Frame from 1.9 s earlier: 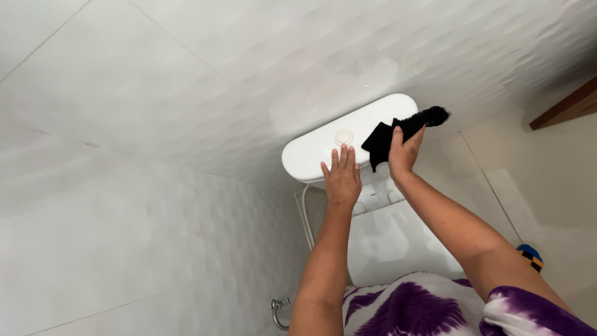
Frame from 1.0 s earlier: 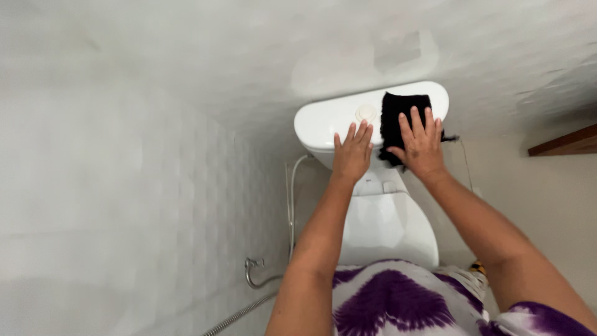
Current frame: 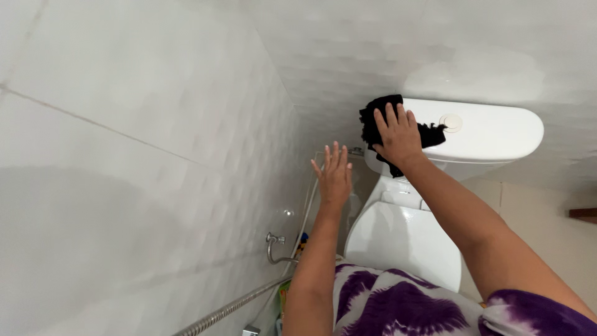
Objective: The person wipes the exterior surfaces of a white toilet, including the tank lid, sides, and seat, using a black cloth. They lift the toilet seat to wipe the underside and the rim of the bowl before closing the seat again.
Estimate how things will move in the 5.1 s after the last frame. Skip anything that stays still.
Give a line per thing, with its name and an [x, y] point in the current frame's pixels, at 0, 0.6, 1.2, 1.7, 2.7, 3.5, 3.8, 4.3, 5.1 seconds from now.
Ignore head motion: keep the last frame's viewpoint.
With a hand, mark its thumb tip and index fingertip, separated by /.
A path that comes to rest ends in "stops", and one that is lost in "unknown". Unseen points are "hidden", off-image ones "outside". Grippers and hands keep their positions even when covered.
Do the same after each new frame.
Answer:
black cloth: [395, 130] [459, 147] [451, 138] [478, 140] [486, 143] [496, 141] [467, 139] [453, 135] [448, 130]
left hand: [349, 163]/[344, 147] [411, 146]/[398, 122] [415, 153]/[407, 121] [416, 153]/[407, 120] [416, 154]/[408, 122] [416, 152]/[408, 118] [423, 148]/[417, 113] [465, 159]/[470, 135] [462, 133]/[469, 123]
right hand: [376, 147]/[376, 110] [447, 162]/[459, 131] [436, 132]/[449, 112] [459, 127]/[476, 107] [474, 149]/[484, 124] [486, 139]/[499, 117] [460, 127]/[471, 104] [571, 135]/[571, 122] [565, 145]/[566, 127]

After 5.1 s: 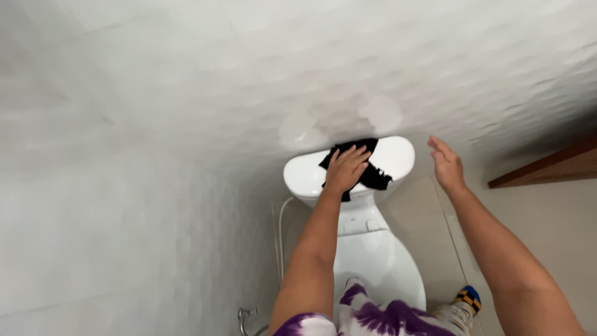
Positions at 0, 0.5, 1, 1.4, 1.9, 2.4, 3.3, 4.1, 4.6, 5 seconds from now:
black cloth: [354, 165] [303, 174] [341, 181] [389, 161] [317, 172] [329, 181] [344, 168] [356, 177] [364, 167] [318, 176]
left hand: [366, 165]/[368, 154] [306, 172]/[300, 159] [360, 195]/[354, 176] [409, 177]/[412, 154] [332, 168]/[321, 152] [345, 196]/[343, 174] [356, 162]/[346, 146] [369, 193]/[375, 171] [376, 167]/[370, 147] [328, 178]/[318, 162]
right hand: [436, 153]/[432, 138] [415, 157]/[412, 141] [419, 152]/[415, 134] [451, 151]/[447, 133] [426, 145]/[421, 128] [421, 147]/[416, 131] [439, 156]/[435, 141] [429, 156]/[424, 140] [434, 158]/[429, 143] [409, 161]/[404, 146]

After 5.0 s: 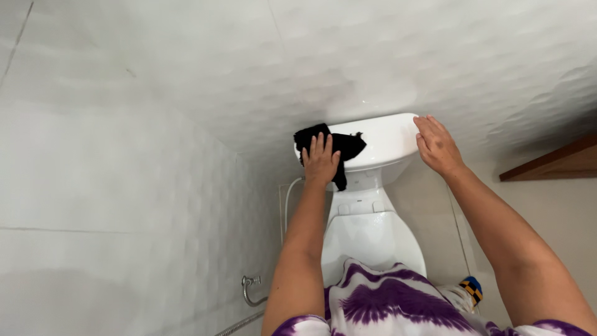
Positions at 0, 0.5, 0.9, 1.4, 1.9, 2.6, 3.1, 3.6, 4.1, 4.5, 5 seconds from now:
black cloth: [327, 149] [373, 149] [394, 142] [390, 141] [375, 141] [412, 134] [390, 138] [391, 136] [379, 138] [351, 145] [321, 156]
left hand: [338, 152]/[328, 135] [381, 169]/[390, 147] [409, 151]/[405, 129] [353, 156]/[343, 137] [357, 167]/[342, 137] [361, 167]/[343, 139] [361, 166]/[343, 139] [359, 167]/[340, 140] [348, 157]/[338, 138] [302, 164]/[289, 149] [279, 169]/[264, 155]
right hand: [420, 135]/[416, 120] [428, 139]/[425, 123] [454, 142]/[451, 127] [377, 154]/[379, 135] [366, 153]/[368, 133] [394, 133]/[401, 114] [379, 151]/[383, 127] [374, 143]/[379, 123] [365, 144]/[371, 124] [345, 170]/[339, 146] [325, 171]/[305, 166]

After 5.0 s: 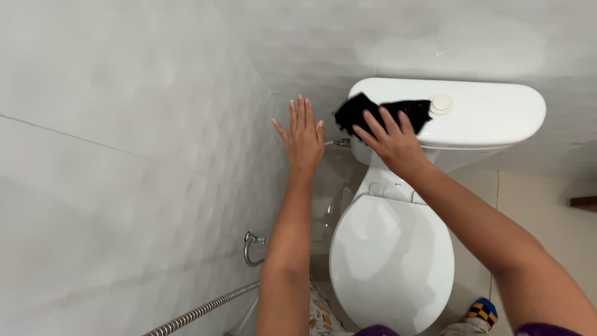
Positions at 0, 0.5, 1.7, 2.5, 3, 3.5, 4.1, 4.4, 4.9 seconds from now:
black cloth: [381, 117] [360, 116] [385, 158] [405, 160] [452, 156] [441, 169] [456, 163] [509, 121] [509, 110]
left hand: [321, 120]/[307, 99] [311, 129]/[298, 111] [338, 142]/[327, 124] [343, 151]/[332, 132] [364, 167]/[355, 148] [375, 164]/[362, 144] [369, 152]/[356, 131] [379, 128]/[375, 105] [381, 127]/[378, 105]
right hand: [379, 138]/[356, 124] [354, 140]/[351, 124] [385, 163]/[375, 156] [406, 153]/[430, 165] [467, 157]/[478, 157] [473, 155]/[454, 142] [493, 142]/[471, 133] [495, 132]/[495, 107] [484, 108]/[506, 87]

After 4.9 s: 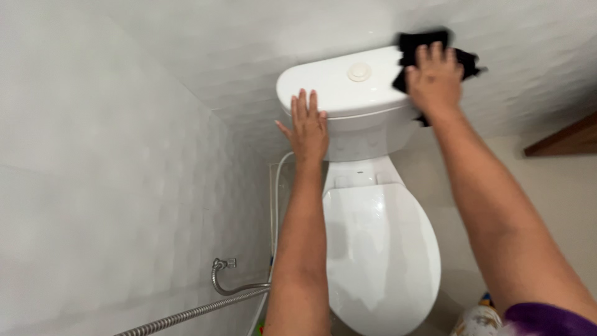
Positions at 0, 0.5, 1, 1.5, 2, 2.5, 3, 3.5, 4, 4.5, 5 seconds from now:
black cloth: [431, 67] [402, 73] [393, 70] [396, 73] [413, 64] [421, 69] [413, 74] [391, 82] [374, 90] [359, 90] [344, 88]
left hand: [323, 112]/[314, 92] [325, 111]/[316, 92] [325, 110]/[316, 91] [327, 109]/[317, 90] [325, 114]/[315, 93] [323, 114]/[316, 96] [322, 117]/[316, 100] [319, 118]/[315, 100] [323, 113]/[313, 99] [376, 104]/[363, 77] [352, 98]/[344, 73]
right hand: [409, 71]/[422, 47] [385, 81]/[391, 55] [381, 86]/[384, 61] [371, 79]/[381, 55] [380, 67]/[392, 41] [398, 68]/[407, 43] [395, 85]/[401, 59] [374, 99]/[375, 74] [352, 92]/[364, 72] [408, 54]/[416, 40] [400, 62]/[410, 47]

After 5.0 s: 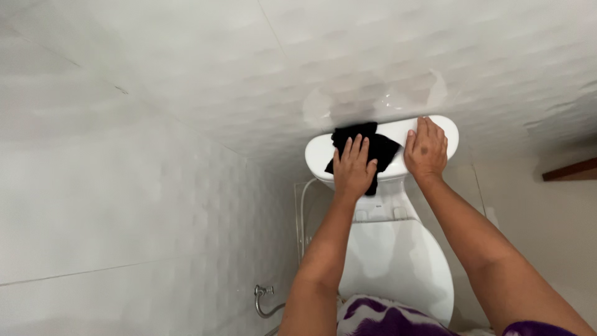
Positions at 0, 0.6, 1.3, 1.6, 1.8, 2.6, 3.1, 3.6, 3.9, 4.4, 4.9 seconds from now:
black cloth: [362, 151] [355, 158] [356, 158] [336, 155] [361, 156] [356, 156] [360, 161] [393, 138] [417, 140] [414, 141] [398, 144]
left hand: [370, 160]/[361, 138] [364, 169]/[355, 148] [365, 168]/[356, 146] [348, 154]/[335, 137] [371, 172]/[362, 149] [368, 162]/[358, 145] [336, 154]/[328, 140] [350, 168]/[334, 147] stops
right hand: [411, 133]/[420, 119] [411, 135]/[418, 121] [410, 136]/[417, 121] [411, 136]/[419, 122] [412, 136]/[419, 122] [410, 137]/[417, 120] [358, 185]/[354, 163] [368, 145]/[380, 124] [400, 138]/[401, 122] [405, 153]/[405, 132] [385, 161]/[388, 139]

